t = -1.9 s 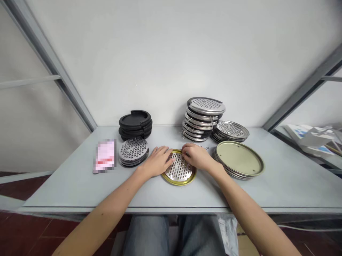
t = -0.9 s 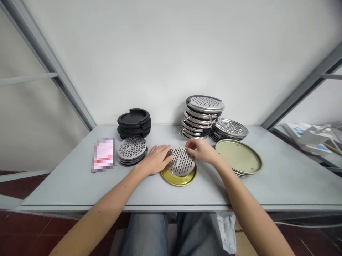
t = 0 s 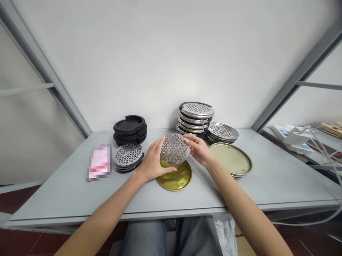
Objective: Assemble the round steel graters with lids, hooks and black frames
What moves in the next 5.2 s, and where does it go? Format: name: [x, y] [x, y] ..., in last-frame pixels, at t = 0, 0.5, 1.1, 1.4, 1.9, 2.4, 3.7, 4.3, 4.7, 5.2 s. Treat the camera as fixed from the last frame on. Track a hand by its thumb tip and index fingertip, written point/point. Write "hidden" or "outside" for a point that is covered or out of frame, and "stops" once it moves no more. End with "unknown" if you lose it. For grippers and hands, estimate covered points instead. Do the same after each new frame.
perforated steel disc: [175, 149] [173, 149] [169, 151] [136, 147] [130, 150] [130, 152] stops
gold round metal lid: [174, 174] [174, 174] [174, 174] [174, 174] [174, 174] [174, 174] [210, 161] [229, 156] stops
left hand: [176, 170]/[165, 137] [173, 166]/[164, 137] [176, 166]/[166, 135] [147, 156]/[133, 133] [140, 157]/[129, 139] [142, 155]/[137, 142] [201, 178]/[201, 175] [225, 168]/[222, 166] [228, 174]/[217, 149] [220, 172]/[215, 153]
right hand: [185, 140]/[183, 137] [183, 140]/[180, 140] [180, 145]/[177, 144] [181, 142]/[178, 143] [177, 147]/[174, 148] [177, 147]/[175, 148] [214, 144]/[210, 144] [235, 143]/[230, 143] [237, 144]/[233, 143] [243, 142]/[236, 142]

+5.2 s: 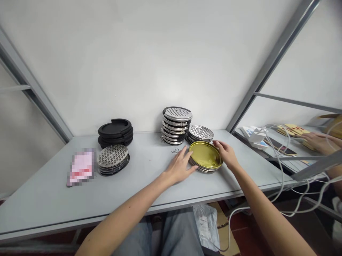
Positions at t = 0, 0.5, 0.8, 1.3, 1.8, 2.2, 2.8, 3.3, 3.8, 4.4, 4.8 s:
black round frame: [176, 116] [176, 116] [176, 116] [176, 116] [176, 116] [174, 114] [176, 109] [167, 117] [154, 154] [154, 159] [155, 155]
perforated steel grater lid: [177, 113] [177, 113] [177, 113] [177, 113] [177, 113] [175, 112] [180, 108] [173, 116] [155, 153] [157, 157] [158, 153]
steel tray with perforated insert: hidden hidden hidden hidden hidden hidden [178, 112] [172, 122] [155, 159] [157, 163] [158, 159]
left hand: [197, 168]/[194, 152] [152, 162]/[155, 161] [152, 164]/[155, 164] [154, 160]/[157, 161] [155, 162]/[157, 162] [154, 161]/[156, 163] [153, 161]/[158, 157] [151, 155]/[153, 146] [149, 151]/[151, 145] [154, 174]/[152, 150] [153, 166]/[151, 148]
right hand: [216, 141]/[211, 142] [161, 156]/[157, 157] [160, 150]/[159, 154] [160, 150]/[157, 151] [167, 118]/[174, 106] [167, 119]/[173, 110] [177, 114]/[178, 107] [171, 130]/[173, 117] [157, 168]/[153, 159] [160, 173]/[155, 157] [163, 165]/[159, 154]

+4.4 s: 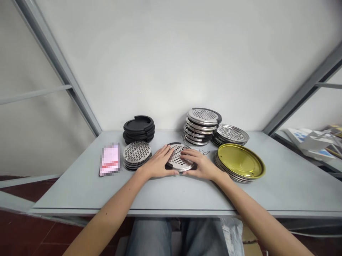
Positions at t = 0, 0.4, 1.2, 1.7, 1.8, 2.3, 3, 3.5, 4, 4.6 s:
black round frame: [178, 159] [180, 155] [182, 151] [179, 154] [181, 157] [181, 165] [135, 129] [132, 124] [138, 122] [136, 122]
perforated steel grater lid: [181, 157] [182, 152] [193, 145] [206, 135] [203, 136] [193, 144] [185, 150] [185, 150] [185, 150] [181, 152]
steel tray with perforated insert: [181, 164] [183, 159] [192, 148] [206, 140] [203, 141] [193, 147] [185, 155] [185, 154] [185, 155] [180, 156]
left hand: [179, 175]/[175, 148] [178, 166]/[174, 147] [170, 150]/[173, 146] [175, 158]/[174, 152] [182, 165]/[179, 159] [184, 184]/[182, 177] [132, 146]/[129, 139] [137, 131]/[132, 129] stops
right hand: [184, 174]/[180, 157] [188, 166]/[184, 154] [207, 144]/[203, 142] [230, 137]/[218, 134] [225, 138]/[216, 135] [204, 145]/[202, 141] [184, 164]/[183, 158] [185, 164]/[183, 158] [185, 164]/[183, 159] [166, 140]/[162, 134]

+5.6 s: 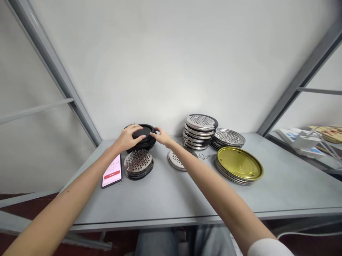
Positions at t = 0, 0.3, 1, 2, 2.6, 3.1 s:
left hand: [143, 134]/[143, 129] [135, 136]/[129, 127] [136, 136]/[130, 128] [128, 135]/[133, 134] [139, 145]/[133, 135] [136, 139]/[134, 132]

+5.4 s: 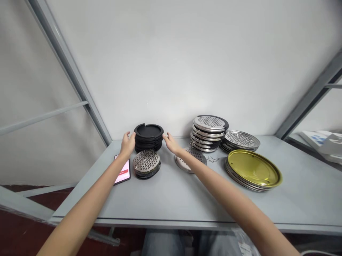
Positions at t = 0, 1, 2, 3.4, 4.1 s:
perforated steel grater lid: [191, 159] [187, 159] [185, 152] [249, 131] [242, 137]
left hand: [135, 132]/[133, 131] [190, 175]/[179, 150] [184, 157]/[177, 149] [186, 165]/[186, 157] [186, 166]/[186, 157]
right hand: [163, 134]/[165, 132] [194, 155]/[191, 152] [192, 160]/[191, 146] [260, 131]/[264, 136] [264, 135]/[263, 137]

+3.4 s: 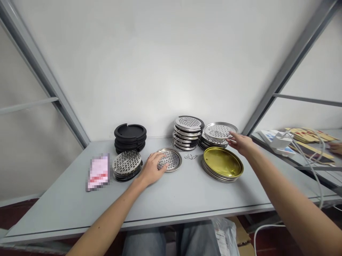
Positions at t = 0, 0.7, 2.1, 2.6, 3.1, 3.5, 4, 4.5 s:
perforated steel grater lid: [221, 131] [216, 136] stops
steel tray with perforated insert: [168, 160] [169, 160] [171, 164] [171, 166] [171, 166] [170, 166] [172, 173] [173, 177]
left hand: [167, 164]/[168, 157] [167, 165]/[168, 157] [165, 169]/[162, 153] [158, 168]/[165, 155] [167, 170]/[165, 156] [166, 181]/[162, 156] [159, 176]/[167, 160] [160, 171]/[166, 161]
right hand: [229, 131]/[232, 136] [232, 134]/[232, 136] [178, 159]/[177, 157] [191, 160]/[185, 155] [184, 157]/[181, 153] [184, 157]/[180, 156] [183, 157]/[179, 156] [182, 160]/[181, 164]

